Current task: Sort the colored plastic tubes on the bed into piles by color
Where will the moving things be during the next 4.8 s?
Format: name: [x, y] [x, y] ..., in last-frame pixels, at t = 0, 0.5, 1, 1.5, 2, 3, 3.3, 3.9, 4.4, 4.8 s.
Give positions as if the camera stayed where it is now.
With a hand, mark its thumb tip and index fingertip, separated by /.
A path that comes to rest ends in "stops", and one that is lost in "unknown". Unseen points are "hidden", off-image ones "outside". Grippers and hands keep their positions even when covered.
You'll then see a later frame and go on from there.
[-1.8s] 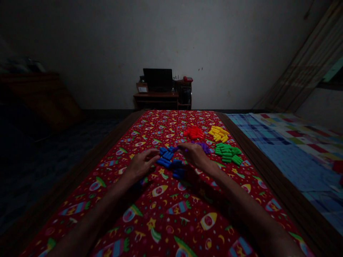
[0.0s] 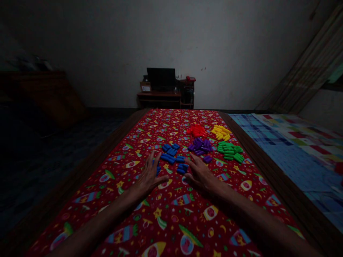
blue plastic tubes: [171, 158] [180, 160] [179, 163] [172, 165] [170, 164] [168, 164] [168, 164] [167, 164] stops
left hand: [167, 176]/[161, 154] [179, 146]/[181, 150] [187, 160]/[189, 157] [166, 152]/[170, 149] [160, 148]/[165, 148] [161, 151]/[165, 151] stops
right hand: [189, 174]/[185, 162] [200, 165]/[199, 161] [207, 158]/[210, 162] [185, 179]/[181, 171] [218, 172]/[214, 164] [192, 174]/[187, 167] [202, 175]/[199, 173] [175, 174]/[172, 168] [214, 169]/[209, 164] [225, 166]/[222, 166]

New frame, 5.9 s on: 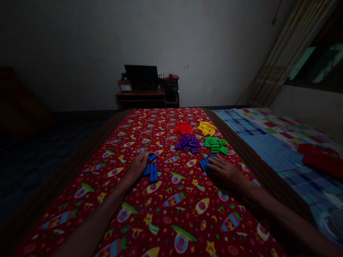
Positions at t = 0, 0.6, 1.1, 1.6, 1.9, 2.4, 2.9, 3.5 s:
left hand: [149, 154]/[153, 155] [147, 154]/[148, 144] [147, 155]/[150, 149] [146, 154]/[150, 149] [146, 154]/[150, 150] [148, 155]/[152, 153] [139, 149]/[144, 147] [139, 149]/[143, 149]
right hand: [215, 172]/[206, 167] [155, 165]/[149, 162] [191, 156]/[183, 154] [171, 171]/[169, 169] [159, 185]/[154, 173] [202, 171]/[199, 162] [152, 187]/[146, 176] [189, 170]/[184, 166]

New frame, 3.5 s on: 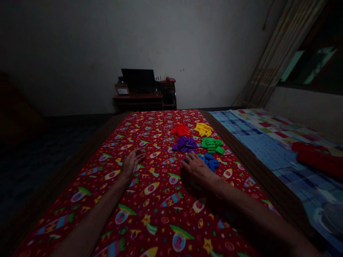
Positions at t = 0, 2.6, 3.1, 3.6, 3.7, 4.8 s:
right hand: [186, 170]/[181, 166] [231, 140]/[226, 140] [230, 140]/[226, 140] [230, 140]/[225, 140] [229, 140]/[225, 140] [224, 121]/[220, 124]

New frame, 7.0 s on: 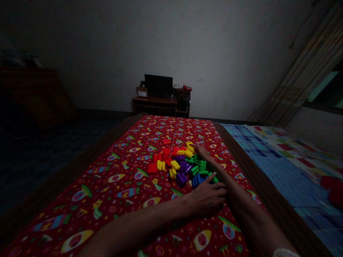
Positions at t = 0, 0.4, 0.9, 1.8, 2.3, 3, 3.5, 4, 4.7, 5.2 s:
multicolored pile of plastic tubes: hidden [182, 160] [172, 164] [165, 158] [153, 168] [152, 174] [147, 167] [141, 168] [138, 158] [140, 166]
left hand: [224, 207]/[223, 205] [182, 169]/[184, 162] [159, 161]/[162, 150] [150, 151]/[151, 147] [138, 151]/[142, 146] [143, 148]/[150, 144] [150, 187]/[154, 169] [126, 161]/[131, 152] [144, 164]/[148, 157] [127, 145]/[133, 143]
right hand: [196, 142]/[187, 144] [206, 153]/[199, 152] [186, 159]/[181, 152] [186, 139]/[184, 137] [165, 139]/[160, 138] [168, 146]/[160, 144] [157, 174]/[153, 154] [146, 150]/[143, 139] [146, 166]/[143, 153] [150, 151]/[150, 147]

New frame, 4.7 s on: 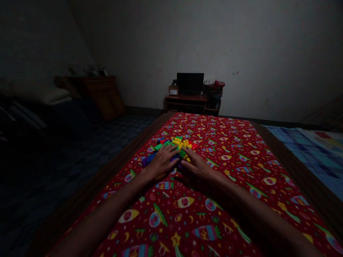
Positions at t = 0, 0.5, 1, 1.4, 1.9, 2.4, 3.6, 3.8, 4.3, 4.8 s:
multicolored pile of plastic tubes: [171, 152] [172, 160] [176, 163] [175, 167] [172, 159] [171, 161] [190, 165] [200, 166] [198, 167] hidden
left hand: [177, 160]/[181, 153] [164, 139]/[167, 137] [167, 137]/[168, 135] [171, 144]/[174, 139] [168, 177]/[164, 151] [142, 158]/[146, 151] [183, 152]/[187, 147] [202, 152]/[204, 146] [158, 151]/[158, 145] unknown
right hand: [181, 163]/[178, 149] [184, 148]/[183, 143] [193, 138]/[190, 138] [196, 148]/[189, 144] [180, 184]/[180, 156] [258, 169]/[255, 166] [266, 169]/[264, 164] stops

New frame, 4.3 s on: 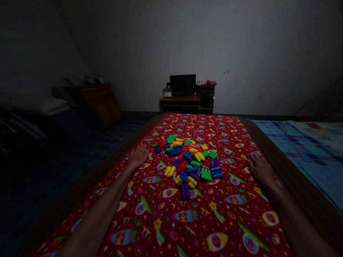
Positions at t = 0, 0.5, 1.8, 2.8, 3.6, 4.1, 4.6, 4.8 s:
multicolored pile of plastic tubes: [187, 163] hidden [202, 158] [196, 162] [200, 171] [196, 162] [197, 159] [197, 157]

